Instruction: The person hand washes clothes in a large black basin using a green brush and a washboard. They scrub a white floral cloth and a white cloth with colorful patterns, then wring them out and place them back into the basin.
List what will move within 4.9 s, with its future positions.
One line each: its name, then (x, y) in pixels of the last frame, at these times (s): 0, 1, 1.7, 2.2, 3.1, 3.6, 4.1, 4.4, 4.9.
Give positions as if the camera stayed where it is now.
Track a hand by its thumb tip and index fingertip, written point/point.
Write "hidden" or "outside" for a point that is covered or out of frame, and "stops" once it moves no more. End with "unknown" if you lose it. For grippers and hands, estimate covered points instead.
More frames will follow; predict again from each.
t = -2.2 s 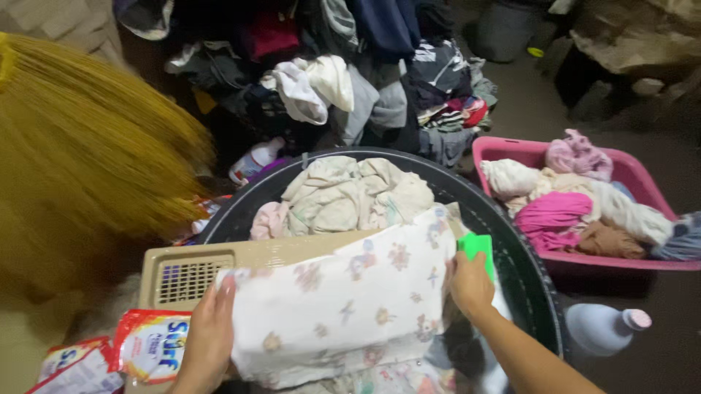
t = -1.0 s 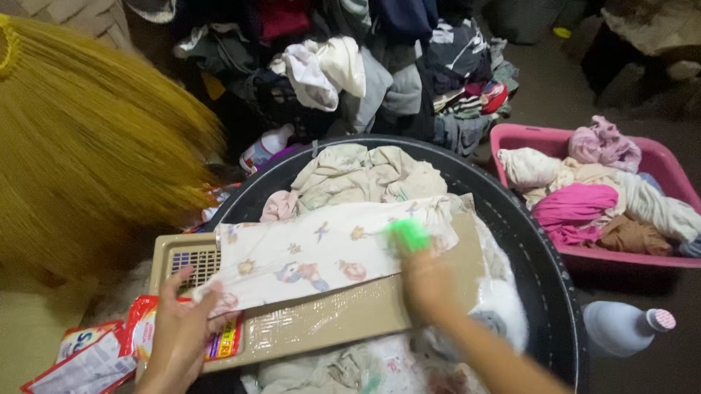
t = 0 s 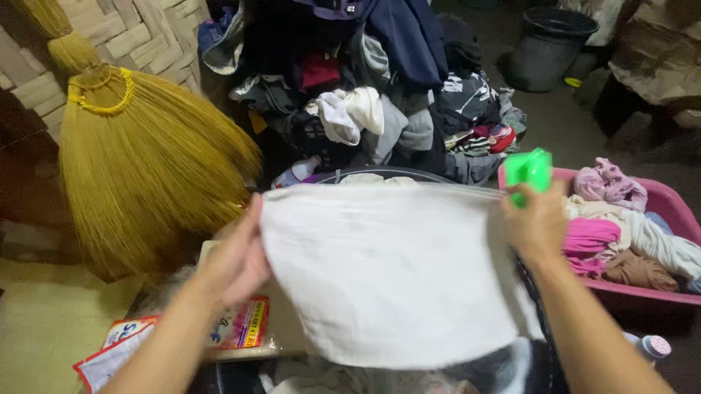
green scrub brush: (528, 175) (372, 260) (345, 264) (325, 267) (384, 243) (317, 272) (360, 263) (482, 270) (523, 306)
white floral cloth: (389, 274) (383, 289) (387, 284) (387, 284) (387, 284) (399, 288) (373, 285) (363, 279) (392, 329)
left hand: (269, 209)/(296, 216) (290, 306)/(280, 302) (295, 272)/(282, 264) (293, 319)/(273, 307) (299, 317)/(274, 289) (289, 275)/(290, 271) (254, 277)/(257, 269) (259, 265)/(266, 254) (359, 276)/(376, 281)
right hand: (503, 202)/(514, 193) (373, 292)/(370, 271) (417, 265)/(411, 237) (342, 287)/(325, 272) (385, 276)/(366, 256) (319, 300)/(317, 267) (359, 301)/(349, 282) (458, 293)/(460, 265) (429, 300)/(422, 303)

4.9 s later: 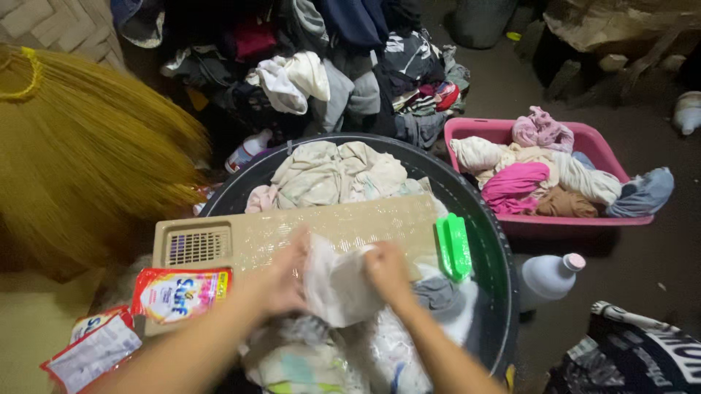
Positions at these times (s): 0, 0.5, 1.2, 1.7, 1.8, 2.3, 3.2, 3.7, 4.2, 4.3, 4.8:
white floral cloth: (340, 282) (359, 335) (380, 328) (392, 321) (385, 283) (357, 279) (372, 288) (378, 292) (411, 257) (418, 250) (450, 215)
left hand: (301, 238)/(320, 241) (354, 315)/(367, 314) (369, 355)/(368, 328) (396, 311)/(382, 265) (384, 281)/(365, 231) (329, 286)/(351, 285) (360, 283)/(350, 282) (376, 255)/(382, 269) (416, 315)/(420, 320) (411, 314)/(412, 312) (379, 245)/(397, 255)
right hand: (371, 252)/(366, 256) (353, 313)/(358, 320) (386, 343)/(384, 313) (398, 341)/(387, 306) (402, 323)/(394, 289) (363, 295)/(356, 274) (383, 253)/(371, 256) (377, 264)/(393, 300) outside outside (469, 266)/(453, 250)

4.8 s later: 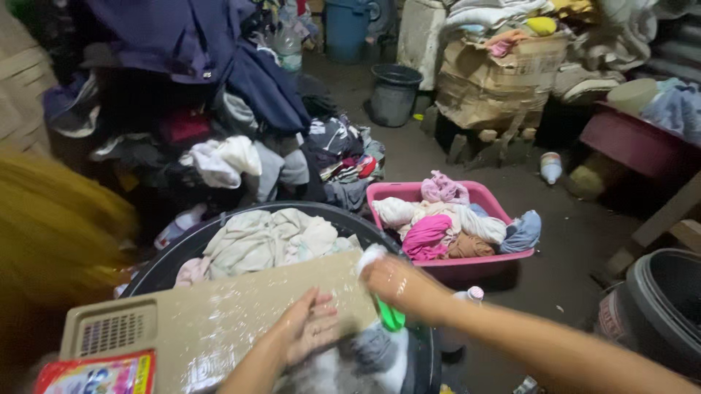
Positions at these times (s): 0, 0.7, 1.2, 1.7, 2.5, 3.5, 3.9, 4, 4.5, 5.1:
white floral cloth: (371, 258) (416, 190) stops
white cupcake-print pants: hidden (342, 379) (293, 372) (311, 386) (300, 328) (297, 316) (296, 326) (294, 328) (294, 332) (289, 328)
left hand: (313, 294)/(332, 303) outside (293, 337)/(307, 343) (285, 382)/(277, 378) (281, 310)/(286, 307) (286, 307)/(284, 308) (295, 314)/(288, 302) (286, 311)/(278, 306) (291, 318)/(277, 306) (286, 322)/(283, 316)
right hand: (384, 301)/(368, 288) (342, 350)/(339, 342) (298, 345)/(298, 349) (342, 354)/(354, 345) (305, 281)/(291, 278) (301, 302)/(299, 302) (300, 304)/(293, 304) (297, 305)/(291, 303) (300, 307)/(295, 304) (304, 303)/(301, 309)

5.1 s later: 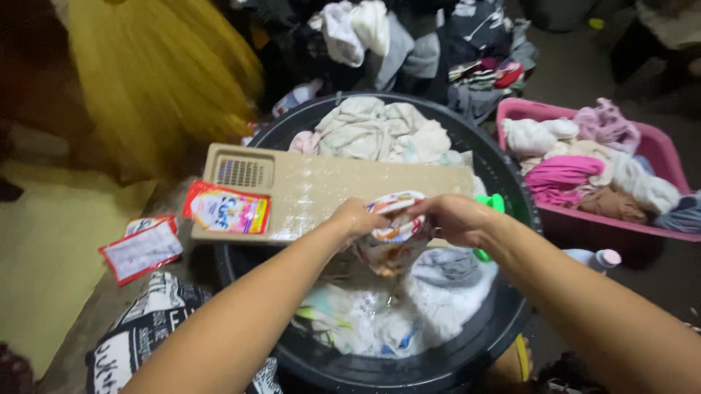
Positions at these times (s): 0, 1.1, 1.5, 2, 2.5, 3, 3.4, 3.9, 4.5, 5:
white cupcake-print pants: (392, 232) (394, 242) (404, 228) (392, 236) (393, 232) (393, 232) (403, 240) (392, 235) (427, 221) (380, 280)
left hand: (392, 226)/(387, 220) (407, 220)/(406, 215) (376, 235)/(376, 234) (382, 226)/(379, 227) (379, 231)/(369, 227) (375, 235)/(365, 227) (393, 224)/(403, 216) (389, 219)/(401, 220) (360, 248)/(363, 241) (368, 290)/(363, 289)
right hand: (413, 214)/(407, 219) (425, 228)/(422, 186) (407, 212)/(399, 209) (402, 228)/(395, 225) (399, 220)/(391, 217) (401, 223)/(389, 226) (405, 225)/(397, 233) (418, 201)/(416, 220) (563, 117)/(541, 130) (430, 289)/(427, 273)

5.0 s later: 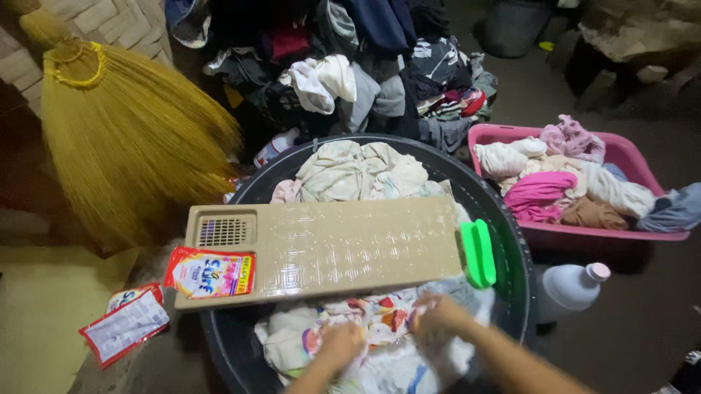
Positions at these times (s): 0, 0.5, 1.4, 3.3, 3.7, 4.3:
green scrub brush: (478, 253) (478, 253) (272, 201) (313, 173) (423, 194) (410, 163)
white cupcake-print pants: (372, 317) (363, 312) (307, 235) (313, 254) (309, 257) (302, 235)
left hand: (362, 330)/(357, 329) (321, 279)/(331, 283) (254, 257)/(266, 254) (251, 236)/(267, 243) (264, 229)/(276, 237) (275, 231)/(272, 224)
right hand: (424, 320)/(419, 303) (453, 295)/(441, 288) (315, 258)/(308, 243) (339, 228)/(329, 207) (437, 236)/(427, 218) (405, 211)/(409, 200)

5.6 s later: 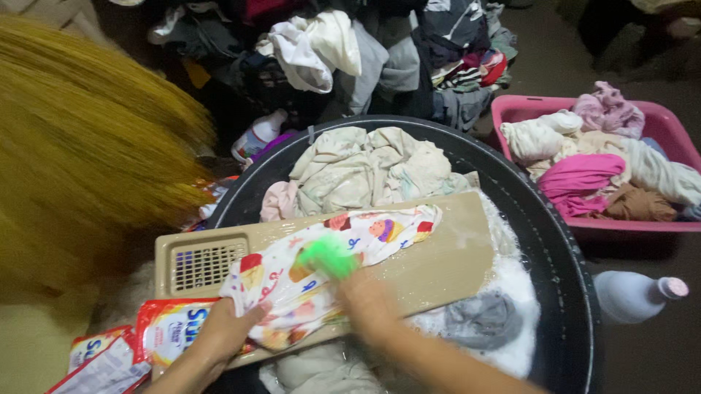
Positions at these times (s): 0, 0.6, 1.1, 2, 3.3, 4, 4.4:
green scrub brush: (328, 257) (456, 150) (423, 323) (471, 226) (301, 270) (432, 253) (327, 288)
white cupcake-print pants: (312, 271) (310, 234) (315, 243) (334, 262) (354, 246) (323, 257) (328, 254)
left hand: (267, 304)/(266, 299) (239, 215)/(265, 221) (242, 219)/(257, 222) (274, 318)/(282, 303) (279, 271)/(286, 269) (215, 276)/(225, 277) (226, 275)/(235, 282)
right hand: (342, 296)/(327, 274) (436, 177)/(444, 165) (385, 345)/(391, 333) (438, 244)/(438, 238) (307, 300)/(310, 265) (418, 280)/(425, 266) (354, 300)/(352, 286)

